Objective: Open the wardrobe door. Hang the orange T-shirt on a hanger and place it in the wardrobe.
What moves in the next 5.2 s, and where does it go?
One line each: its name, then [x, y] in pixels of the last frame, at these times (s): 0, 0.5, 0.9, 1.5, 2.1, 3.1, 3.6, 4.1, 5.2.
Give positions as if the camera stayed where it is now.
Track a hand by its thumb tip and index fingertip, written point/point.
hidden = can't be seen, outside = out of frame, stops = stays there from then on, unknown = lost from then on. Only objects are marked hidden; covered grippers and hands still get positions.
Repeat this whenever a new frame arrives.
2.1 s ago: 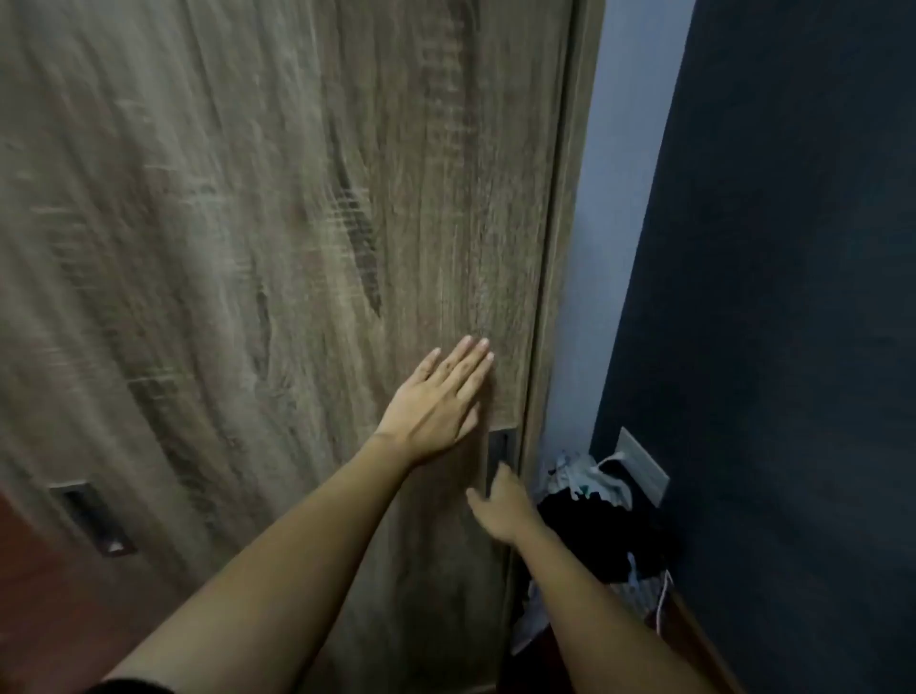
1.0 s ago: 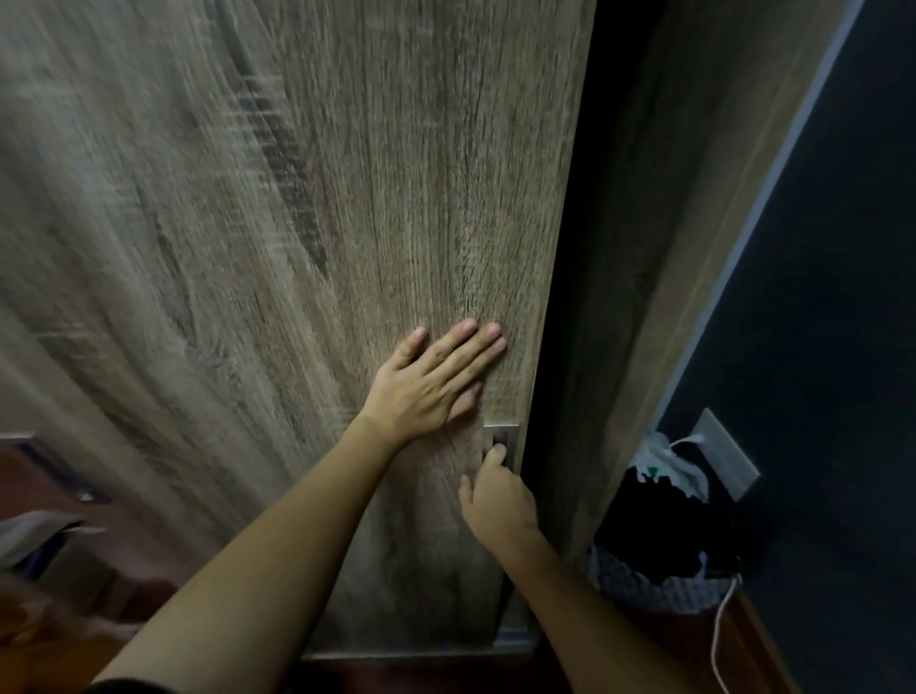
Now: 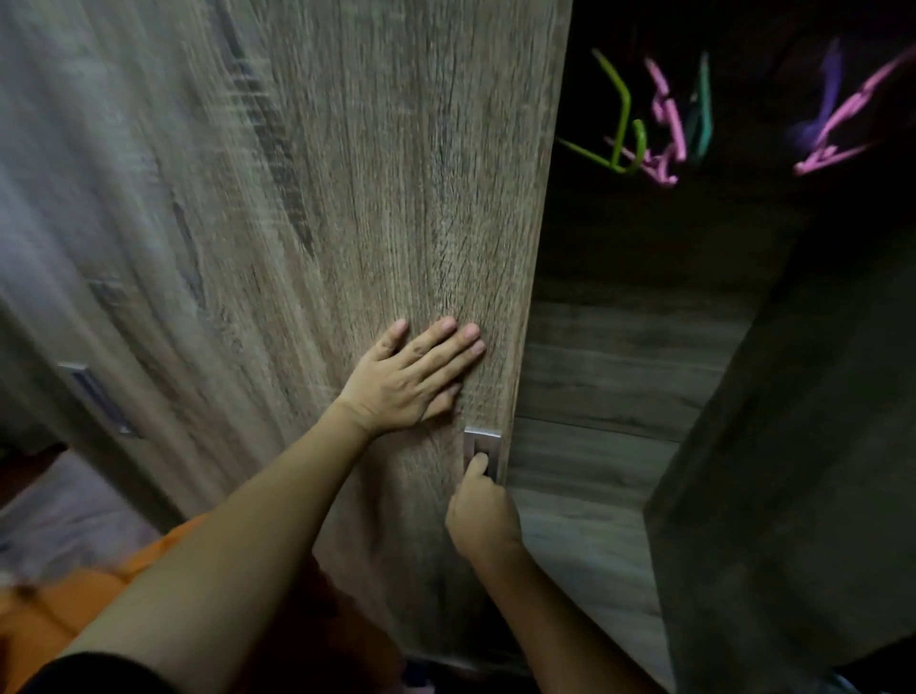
wooden sliding wardrobe door: [293, 272] [218, 285] [224, 297] [126, 159] stops
orange T-shirt: [272, 630] [272, 630] [272, 630] [272, 630] outside [601, 485] [697, 573] [774, 555] [704, 480]
left hand: [455, 376]/[477, 335] [375, 366]/[386, 325] [370, 368]/[382, 323] outside outside [521, 303]/[523, 312] [784, 81]/[839, 71] outside/[842, 168] [665, 222]/[638, 270]
right hand: [460, 483]/[480, 442] [391, 480]/[406, 442] [385, 488]/[411, 442] [64, 548]/[125, 524] [79, 538]/[79, 542] [627, 257]/[619, 244] [813, 567]/[754, 424] [910, 233]/[864, 245] outside

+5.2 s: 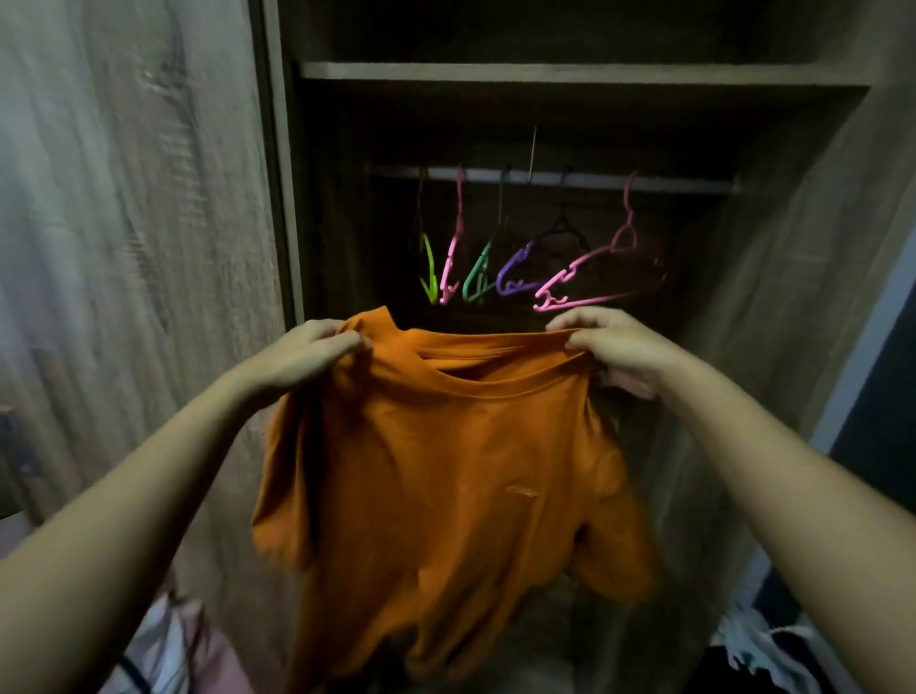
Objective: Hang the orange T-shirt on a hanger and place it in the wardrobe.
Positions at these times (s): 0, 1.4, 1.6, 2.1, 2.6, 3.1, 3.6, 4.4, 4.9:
orange T-shirt: [451, 494] [408, 532] [409, 516] [473, 470] [517, 432] [485, 477] [456, 535] [411, 555] [449, 542]
lime green hanger: [426, 258] [426, 258] [426, 258] [426, 258] [428, 260] [393, 259] [291, 382] [330, 396] [359, 351]
left hand: [372, 330]/[368, 352] [326, 364]/[336, 346] [322, 340]/[336, 339] [405, 262]/[398, 266] [434, 236]/[428, 242] [388, 283]/[382, 275] [216, 412]/[218, 417] [253, 423]/[260, 399] [329, 519]/[324, 509]
right hand: [564, 343]/[542, 333] [500, 371]/[488, 342] [509, 357]/[490, 356] [489, 330]/[470, 336] [507, 330]/[480, 319] [493, 365]/[465, 348] [463, 397]/[446, 384] [343, 343]/[351, 340] [396, 290]/[388, 279]

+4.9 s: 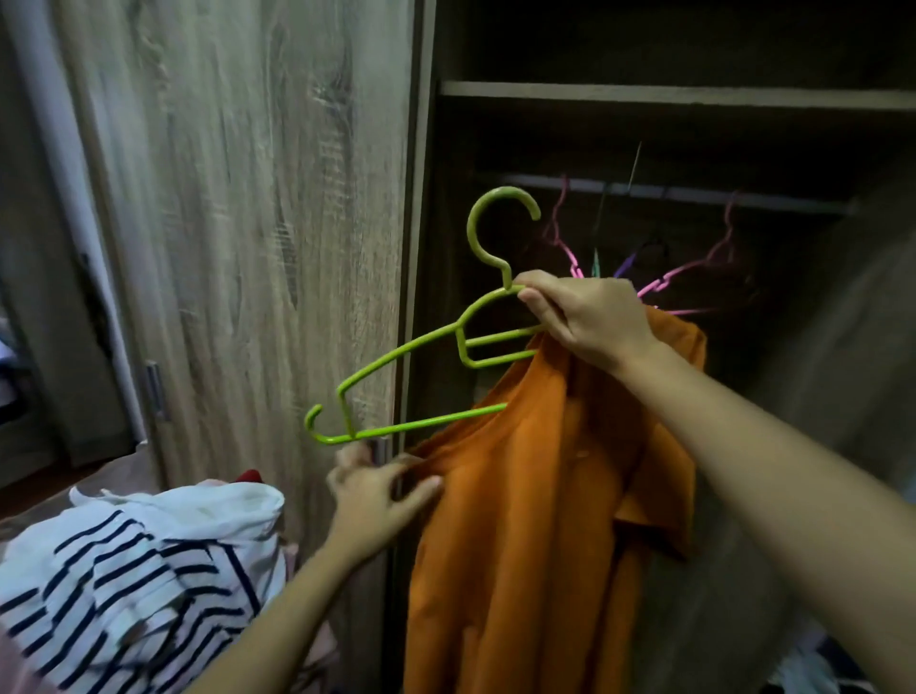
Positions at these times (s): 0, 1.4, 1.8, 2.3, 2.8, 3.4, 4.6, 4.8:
orange T-shirt: [544, 515] [459, 535] [423, 509] [417, 513] [441, 516] [438, 483] [466, 392] [477, 396]
lime green hanger: [487, 336] [480, 369] [420, 331] [439, 341] [468, 329] [528, 282] [514, 202] [514, 199]
left hand: [439, 481]/[424, 475] [398, 379]/[397, 386] [330, 349]/[341, 348] [348, 355]/[354, 358] [353, 349]/[329, 360] [443, 316]/[412, 326] [515, 282]/[502, 250] [523, 282]/[493, 247]
right hand: [529, 286]/[515, 277] [510, 343]/[504, 319] [602, 382]/[595, 388] [575, 367]/[564, 349] [578, 336]/[567, 358] [468, 276]/[465, 290] [493, 228]/[490, 230] [493, 219]/[493, 226]

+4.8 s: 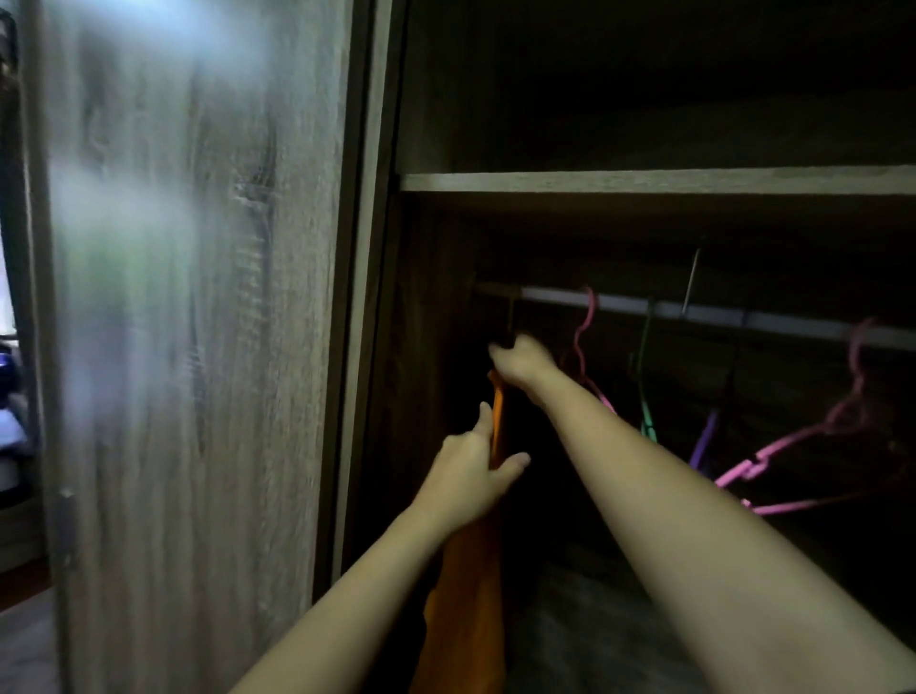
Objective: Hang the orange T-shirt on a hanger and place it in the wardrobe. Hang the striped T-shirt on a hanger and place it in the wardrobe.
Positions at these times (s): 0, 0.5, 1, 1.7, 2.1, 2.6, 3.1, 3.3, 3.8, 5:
orange T-shirt: [465, 594] [426, 559] stops
lime green hanger: [510, 326] [506, 345] stops
pink hanger: [587, 375] [587, 375] [587, 375] [587, 375] [587, 375] [587, 375] [587, 375] [587, 375] [587, 375] [591, 404]
left hand: [524, 446]/[485, 386] [197, 607]/[203, 537] outside outside outside [111, 685]/outside [238, 674]/[259, 599] [243, 649]/[289, 591] [210, 595]/[240, 586] [583, 395]/[587, 424]
right hand: [492, 343]/[495, 351] [300, 512]/[295, 494] outside outside outside [398, 544]/[398, 521] [578, 617]/[539, 577] outside/[638, 626] outside [712, 591]/[645, 537]

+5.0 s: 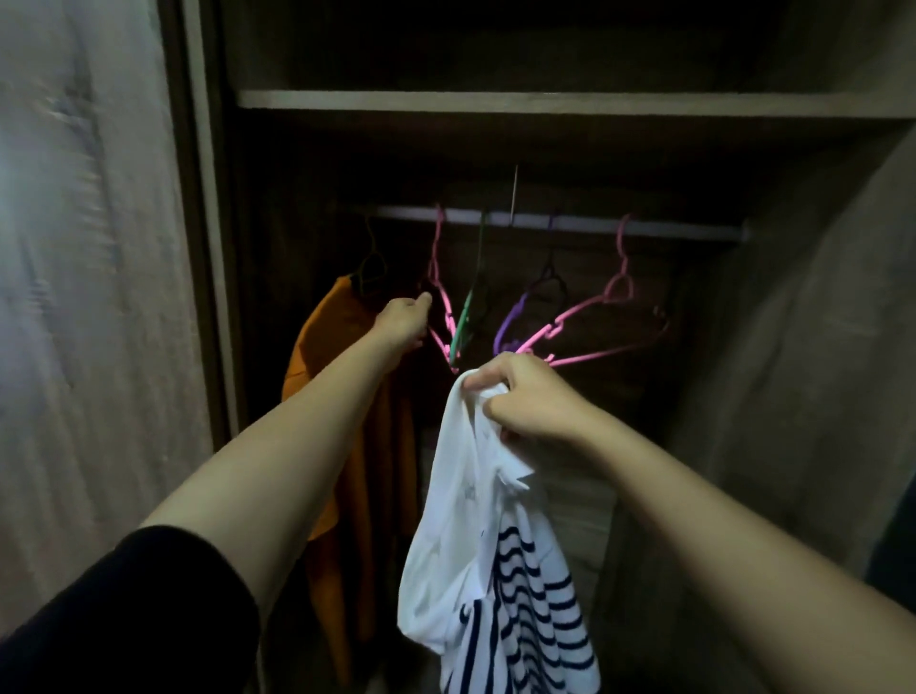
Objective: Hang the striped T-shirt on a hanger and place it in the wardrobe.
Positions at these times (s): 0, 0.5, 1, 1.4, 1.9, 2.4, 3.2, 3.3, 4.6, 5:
white and navy striped shirt: [494, 565] [478, 527] [442, 579] [412, 629] [317, 663] outside outside outside outside outside
pink hanger: [439, 301] [429, 291] [356, 331] [160, 428] [151, 543] [166, 503] [329, 537] [302, 526] [288, 513] [268, 480]
left hand: [428, 292]/[435, 315] [434, 294]/[441, 298] [332, 355]/[334, 363] [64, 471]/[57, 504] [75, 586]/[76, 597] [26, 568]/[18, 532] [143, 632]/[201, 594] [159, 582]/[199, 556] [45, 459]/[83, 510] [82, 526]/[66, 534]
right hand: [497, 397]/[461, 377] [518, 394]/[479, 370] [475, 414]/[444, 388] [440, 437]/[423, 410] [316, 462]/[277, 443] [212, 413]/[311, 435] [378, 455]/[451, 475] [349, 466]/[419, 479] [346, 449]/[398, 487] [345, 437]/[381, 428]

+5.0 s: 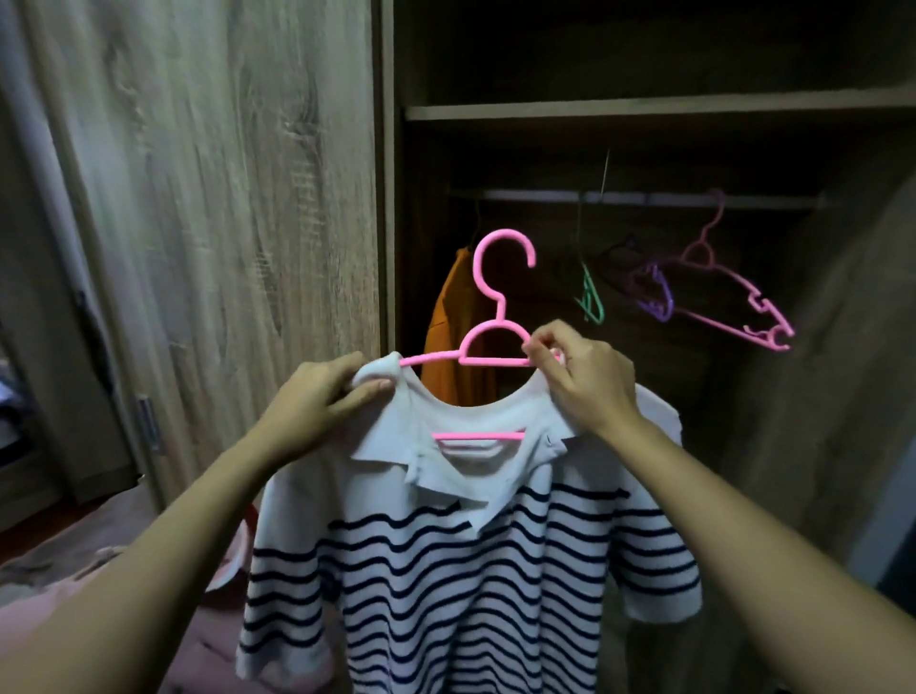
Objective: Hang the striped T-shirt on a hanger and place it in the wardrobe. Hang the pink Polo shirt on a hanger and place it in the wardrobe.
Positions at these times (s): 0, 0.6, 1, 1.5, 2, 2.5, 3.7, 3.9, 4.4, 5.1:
white and navy striped shirt: [465, 551] [421, 524] [439, 512] [435, 508] [430, 511] [498, 429] [520, 361] [527, 376] stops
pink hanger: [494, 361] [443, 326] [443, 304] [454, 297] [478, 300] [526, 248] [516, 232] [515, 225] [515, 225] hidden
left hand: [389, 385]/[360, 398] [324, 368]/[311, 364] [336, 340]/[348, 321] [351, 327]/[346, 323] [400, 334]/[371, 347] [500, 318]/[510, 289] [497, 273]/[484, 258] [470, 304]/[456, 275] [299, 437]/[289, 414] [114, 605]/[81, 581]
right hand: [533, 340]/[535, 347] [561, 343]/[555, 350] [550, 329]/[556, 314] [551, 309]/[548, 327] [463, 300]/[447, 329] [490, 262]/[497, 276] [506, 246]/[509, 248] [496, 242]/[500, 226] [351, 375]/[339, 364] [241, 543]/[233, 532]

